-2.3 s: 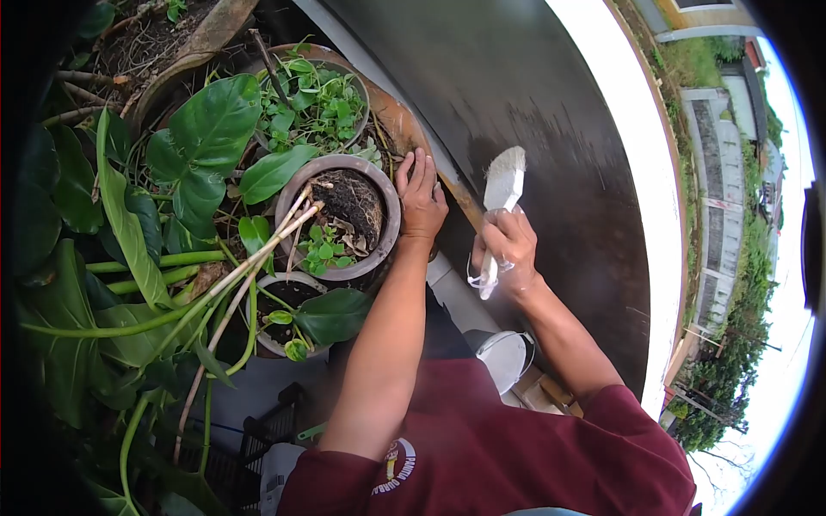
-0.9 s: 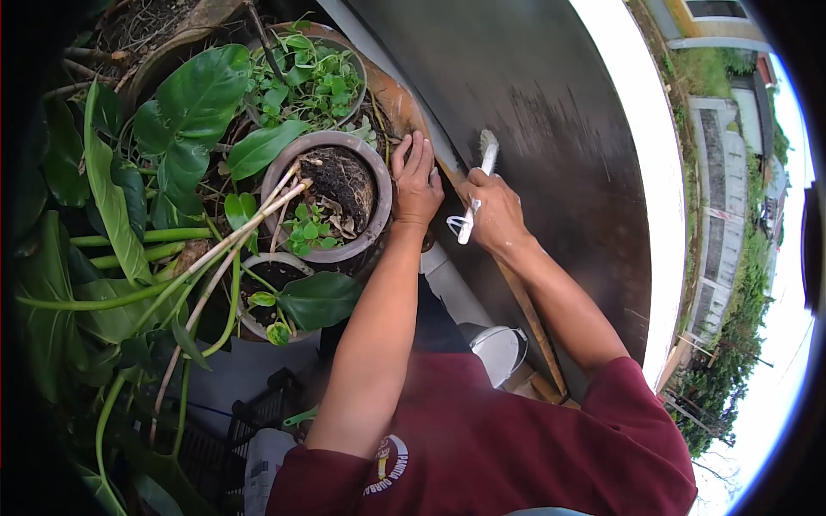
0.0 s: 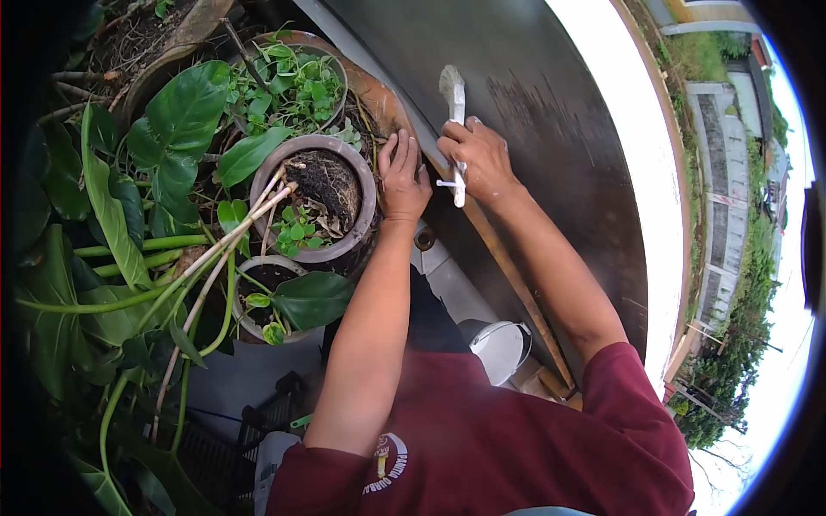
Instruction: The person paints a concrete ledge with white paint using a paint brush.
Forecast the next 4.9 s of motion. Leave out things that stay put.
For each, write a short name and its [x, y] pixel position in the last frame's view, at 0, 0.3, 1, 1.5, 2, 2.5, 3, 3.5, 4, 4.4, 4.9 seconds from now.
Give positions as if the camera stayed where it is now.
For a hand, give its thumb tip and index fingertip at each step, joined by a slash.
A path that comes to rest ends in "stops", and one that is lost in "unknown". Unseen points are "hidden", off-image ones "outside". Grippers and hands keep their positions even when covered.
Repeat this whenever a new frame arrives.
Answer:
white paint brush: [457, 126] [461, 171] [467, 114] [512, 187] [577, 270] [505, 212] [401, 58] [375, 83] [469, 182] [534, 157] [378, 82]
right hand: [451, 163]/[453, 159] [448, 202]/[452, 199] [465, 170]/[469, 161] [493, 237]/[506, 233] [540, 300]/[557, 305] [475, 253]/[486, 252] [398, 100]/[395, 87] [373, 121]/[372, 109] [456, 211]/[457, 203] [518, 196]/[519, 191] [373, 119]/[369, 112]

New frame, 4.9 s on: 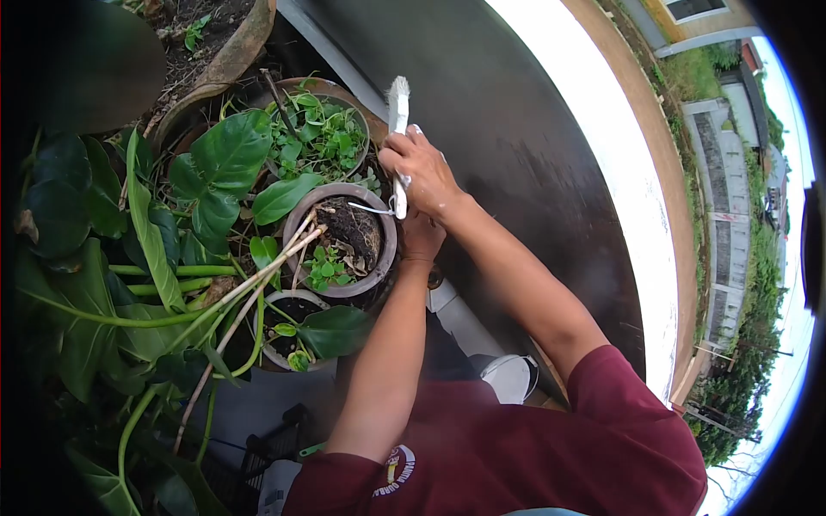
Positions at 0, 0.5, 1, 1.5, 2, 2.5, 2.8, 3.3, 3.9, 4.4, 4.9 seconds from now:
white paint brush: [399, 137] [503, 252] [552, 290] [516, 218] [475, 225] [539, 322] [456, 262] [487, 288] [457, 267] [479, 268] [455, 230]
right hand: [394, 170]/[391, 164] [487, 275]/[486, 270] [529, 310]/[533, 307] [504, 246]/[508, 244] [470, 260]/[469, 253] [516, 344]/[521, 344] [449, 286]/[448, 283] [473, 304]/[474, 302] [447, 291]/[442, 279] [467, 282]/[463, 277] [450, 257]/[439, 247]

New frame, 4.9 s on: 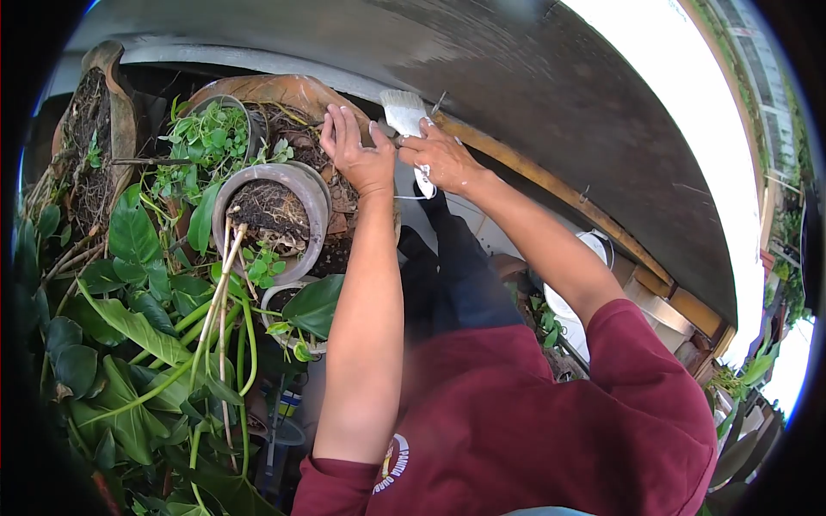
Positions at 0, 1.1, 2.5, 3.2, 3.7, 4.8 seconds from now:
white paint brush: [412, 133] [413, 145] [447, 157] [416, 138] [456, 139] [405, 123]
right hand: [422, 164]/[404, 161] [425, 180]/[413, 179] [447, 176]/[438, 176] [428, 171]/[415, 168] [455, 165]/[457, 155] [419, 149]/[401, 129]

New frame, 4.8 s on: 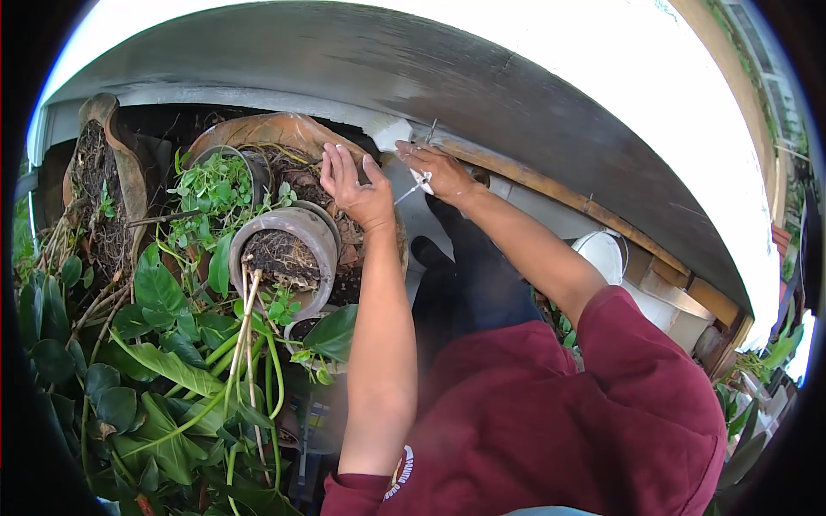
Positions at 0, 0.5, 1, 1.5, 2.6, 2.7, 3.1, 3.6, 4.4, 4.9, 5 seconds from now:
white paint brush: [403, 150] [445, 186] [563, 229] [585, 268] [620, 343] [643, 368] [700, 368] [674, 427] [647, 412] [711, 265] [709, 245]
left hand: [365, 159]/[341, 145] [365, 159]/[341, 145] [366, 159]/[342, 145] [471, 261]/[468, 241] [405, 345]/[399, 351] [407, 347]/[403, 352] [393, 380]/[400, 384] [429, 395]/[435, 392] [358, 382]/[362, 379] [323, 355]/[327, 352] [320, 352]/[324, 350]
right hand: [419, 174]/[399, 156] [467, 217]/[445, 196] [562, 254]/[560, 234] [582, 289]/[582, 278] [619, 379]/[630, 359] [640, 419]/[653, 391] [690, 444]/[708, 406] outside/[666, 471] [616, 468]/[630, 467] [709, 284]/[730, 290] [706, 269]/[725, 270]

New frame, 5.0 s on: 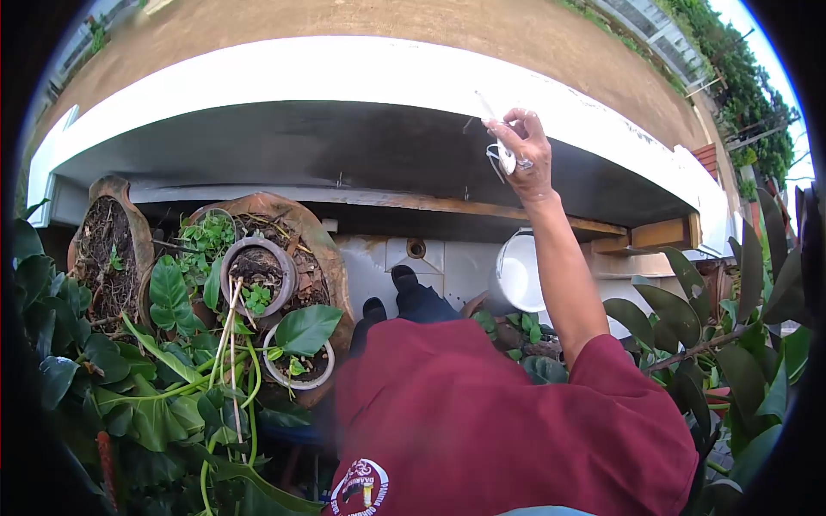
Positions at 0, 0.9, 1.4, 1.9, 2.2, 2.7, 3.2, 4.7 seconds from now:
left hand: [299, 382]/[303, 382] [288, 396]/[292, 396] [291, 400]/[295, 399] [288, 392]/[291, 392] [289, 389]/[292, 388] [312, 408]/[314, 407] [328, 423]/[330, 421] [401, 320]/[395, 322]

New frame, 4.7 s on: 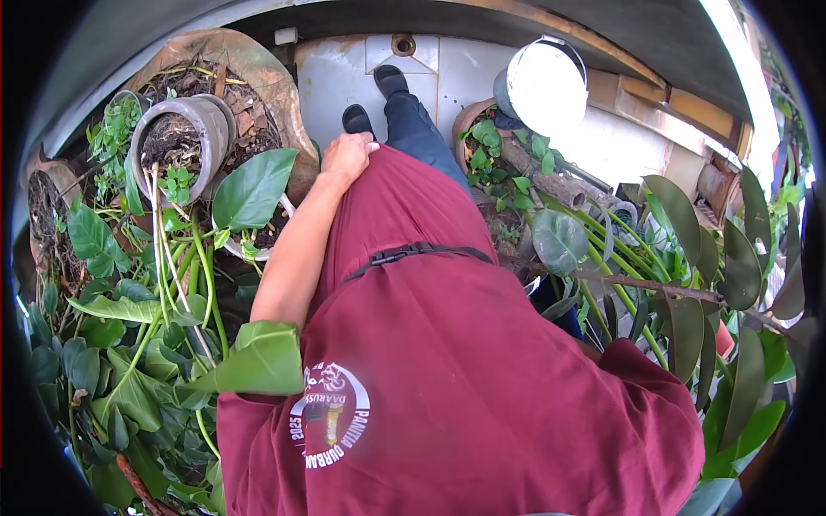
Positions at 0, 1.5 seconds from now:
left hand: [381, 146]/[374, 148] [334, 158]/[323, 162]

